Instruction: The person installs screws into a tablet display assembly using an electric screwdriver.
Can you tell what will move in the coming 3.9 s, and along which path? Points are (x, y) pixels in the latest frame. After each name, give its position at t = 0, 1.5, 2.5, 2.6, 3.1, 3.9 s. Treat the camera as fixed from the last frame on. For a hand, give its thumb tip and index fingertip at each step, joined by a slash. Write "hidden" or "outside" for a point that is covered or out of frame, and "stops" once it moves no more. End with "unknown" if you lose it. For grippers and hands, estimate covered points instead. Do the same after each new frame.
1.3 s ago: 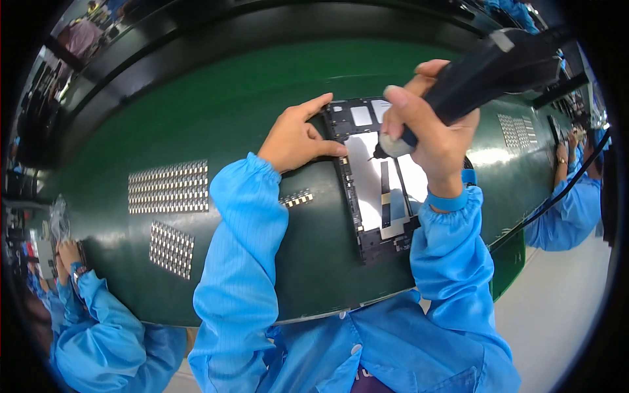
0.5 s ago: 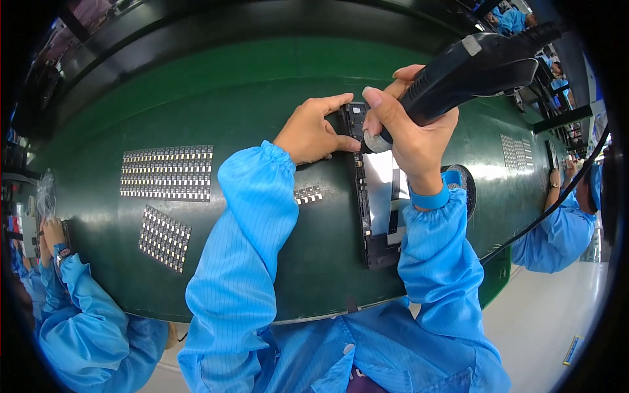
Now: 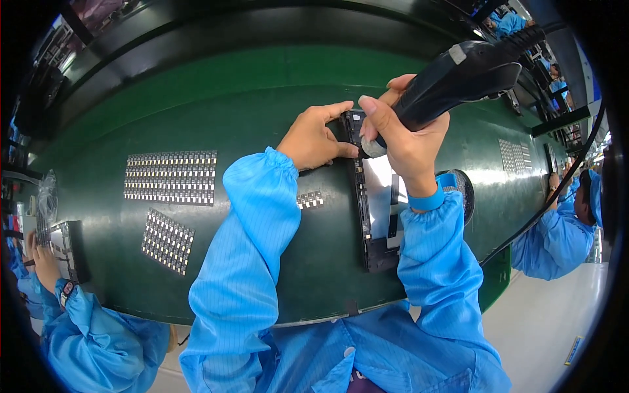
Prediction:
black electric screwdriver: (444, 86) (488, 99) (430, 87) (431, 86) (414, 76) (364, 85)
tablet display assembly: (387, 193) (388, 190) (378, 190) (379, 188) (400, 178) (400, 178)
left hand: (354, 153)/(351, 109) (364, 179)/(357, 171) (402, 263)/(412, 254) (402, 264)/(412, 254) (418, 122)/(425, 68) (383, 84)/(357, 21)
right hand: (367, 100)/(386, 86) (427, 84)/(444, 75) (362, 103)/(382, 79) (358, 105)/(378, 82) (351, 115)/(365, 76) (327, 118)/(359, 92)

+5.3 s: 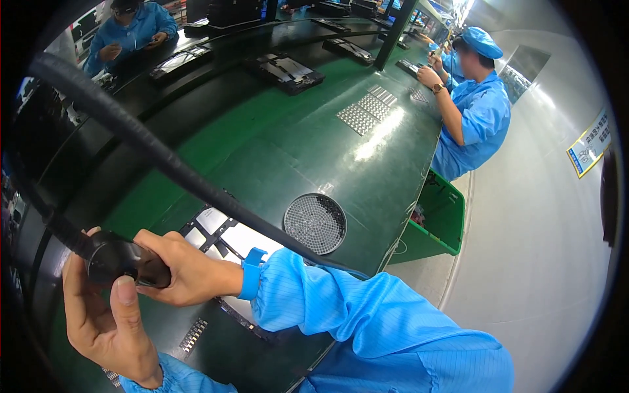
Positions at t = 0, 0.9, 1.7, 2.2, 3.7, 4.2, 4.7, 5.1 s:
black electric screwdriver: (126, 262) (120, 262) (137, 236) (191, 162) (198, 181) (125, 215) (173, 197) (247, 182)
tablet display assembly: (236, 260) (236, 260) (236, 260) (236, 260) (236, 260) (236, 260) (236, 260) (243, 277)
left hand: (116, 277)/(79, 246) (121, 276)/(75, 244) (155, 263)/(89, 217) unknown
right hand: (136, 291)/(135, 259) (139, 296)/(134, 260) (139, 287)/(140, 259) (149, 223)/(153, 190) (163, 231)/(165, 197) (121, 256)/(129, 229) (163, 244)/(167, 211) (232, 237)/(238, 206)

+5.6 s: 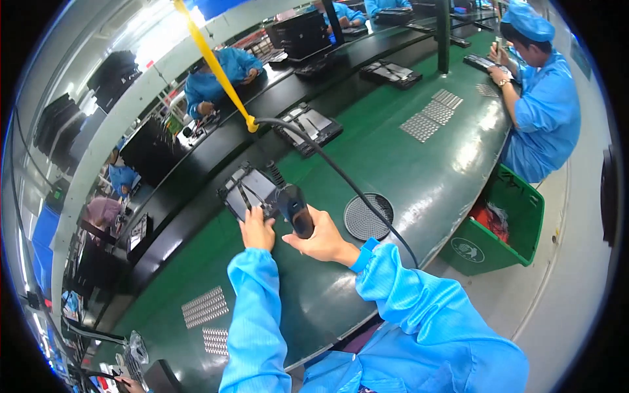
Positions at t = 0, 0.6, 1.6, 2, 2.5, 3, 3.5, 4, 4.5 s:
black electric screwdriver: (295, 211) (322, 207) (332, 216) (331, 209) (329, 217) (287, 246) (291, 245) (285, 224) (381, 151)
tablet display assembly: (252, 194) (227, 197) (206, 218) stops
tablet display assembly: (309, 129) (309, 129) (309, 129) (309, 129) (309, 129) (309, 129) (274, 158) (275, 176) (311, 253)
short strip of small metal brackets: (264, 296) (264, 296) (276, 297) (270, 291) (269, 288) (248, 294) stops
left hand: (271, 221)/(260, 207) (243, 225)/(234, 213) (275, 307)/(268, 304) (269, 303)/(265, 303) (267, 295)/(265, 289) (235, 270)/(236, 264) (262, 197)/(250, 174) (262, 218)/(260, 193) (329, 311)/(320, 294)
right hand: (285, 237)/(291, 221) (296, 239)/(299, 221) (314, 232)/(314, 211) (309, 235)/(314, 213) (304, 252)/(304, 218) (299, 258)/(287, 246) (288, 256)/(284, 259) (300, 226)/(295, 245) (398, 136)/(363, 159)

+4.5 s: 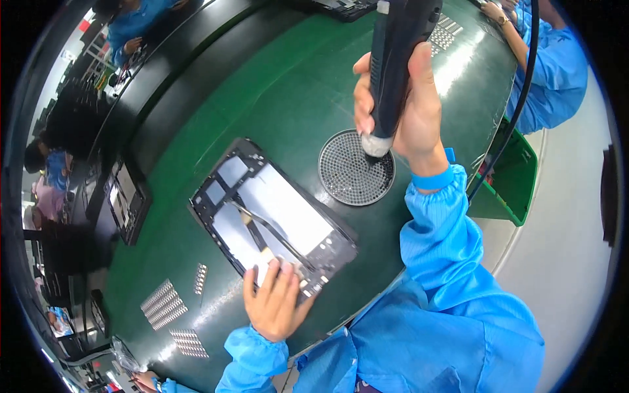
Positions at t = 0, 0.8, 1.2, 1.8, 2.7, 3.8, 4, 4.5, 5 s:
black electric screwdriver: (395, 64) (352, 67) (352, 72) (389, 74) (151, 202) (177, 181) (176, 196) (230, 145) (386, 82)
tablet display assembly: (272, 222) (281, 217) (284, 220) (284, 220) (284, 220) (288, 222) (288, 223) (288, 216) (284, 216)
left hand: (308, 292)/(294, 277) (296, 286)/(300, 282) (252, 281)/(247, 276) (230, 264)/(227, 259) (237, 227)/(238, 225) (243, 225)/(237, 221) (242, 226)/(237, 222) (244, 226)/(235, 222) (232, 232)/(219, 230)
right hand: (433, 44)/(356, 74) (375, 54)/(326, 76) (373, 60)/(325, 83) (421, 65)/(346, 63) (151, 258)/(144, 193) (175, 227)/(162, 196) (176, 240)/(165, 215) (202, 181)/(194, 129) (325, 118)/(340, 93)

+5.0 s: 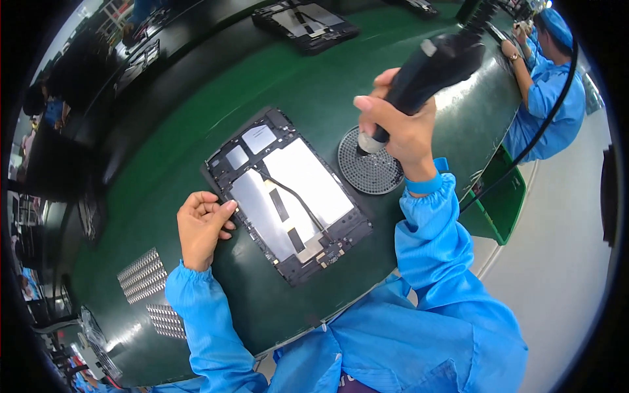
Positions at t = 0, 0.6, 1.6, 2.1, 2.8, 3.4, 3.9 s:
black electric screwdriver: (421, 81) (398, 76) (191, 110) (191, 111) (194, 112) (214, 97) (270, 69)
tablet display assembly: (287, 195) (285, 197) (279, 205) (270, 207) (269, 209) (267, 210) (252, 185)
left hand: (232, 202)/(217, 199) (229, 202)/(216, 201) (231, 192)/(236, 199) (231, 190)/(236, 199) (231, 190)/(236, 199) (235, 199)/(236, 203) (309, 245)/(299, 226)
right hand: (361, 100)/(377, 81) (337, 102)/(350, 84) (164, 177)/(168, 145) (171, 173)/(168, 143) (172, 177)/(169, 150) (174, 156)/(177, 128) (196, 133)/(207, 77)

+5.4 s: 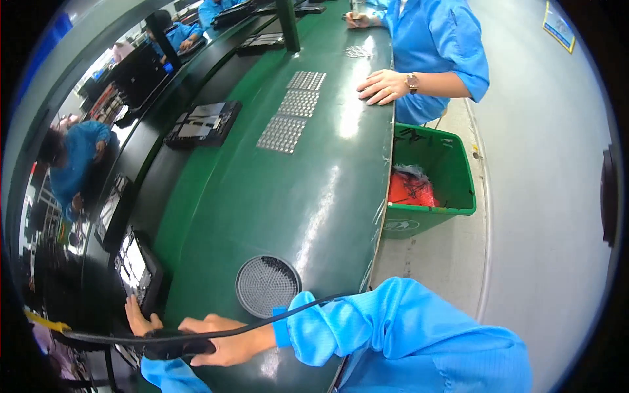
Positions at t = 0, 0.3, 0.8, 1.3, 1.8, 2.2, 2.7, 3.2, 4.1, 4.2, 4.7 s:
black electric screwdriver: (179, 345) (176, 312) (197, 278) (205, 272) (211, 268) (205, 282) (217, 210) (206, 215) (204, 225) (207, 227) (209, 242)
tablet display assembly: (138, 267) (191, 341) (232, 355) (238, 345) (238, 345) (238, 345) (235, 346) (237, 340) (234, 342) (234, 344) (242, 340)
left hand: (151, 319)/(133, 300) (220, 378)/(197, 355) (297, 392)/(265, 392) outside outside outside (229, 363)/(228, 371) (236, 357)/(232, 357) (233, 360)/(230, 360) (221, 366)/(216, 365) (214, 360)/(214, 358)
right hand: (197, 364)/(180, 335) (194, 339)/(187, 312) (199, 319)/(190, 294) (203, 308)/(195, 284) (209, 306)/(198, 282) (207, 322)/(193, 295) (198, 258)/(198, 231) (194, 262)/(191, 236) (195, 269)/(193, 248) (197, 266)/(195, 243) (194, 264)/(188, 235)

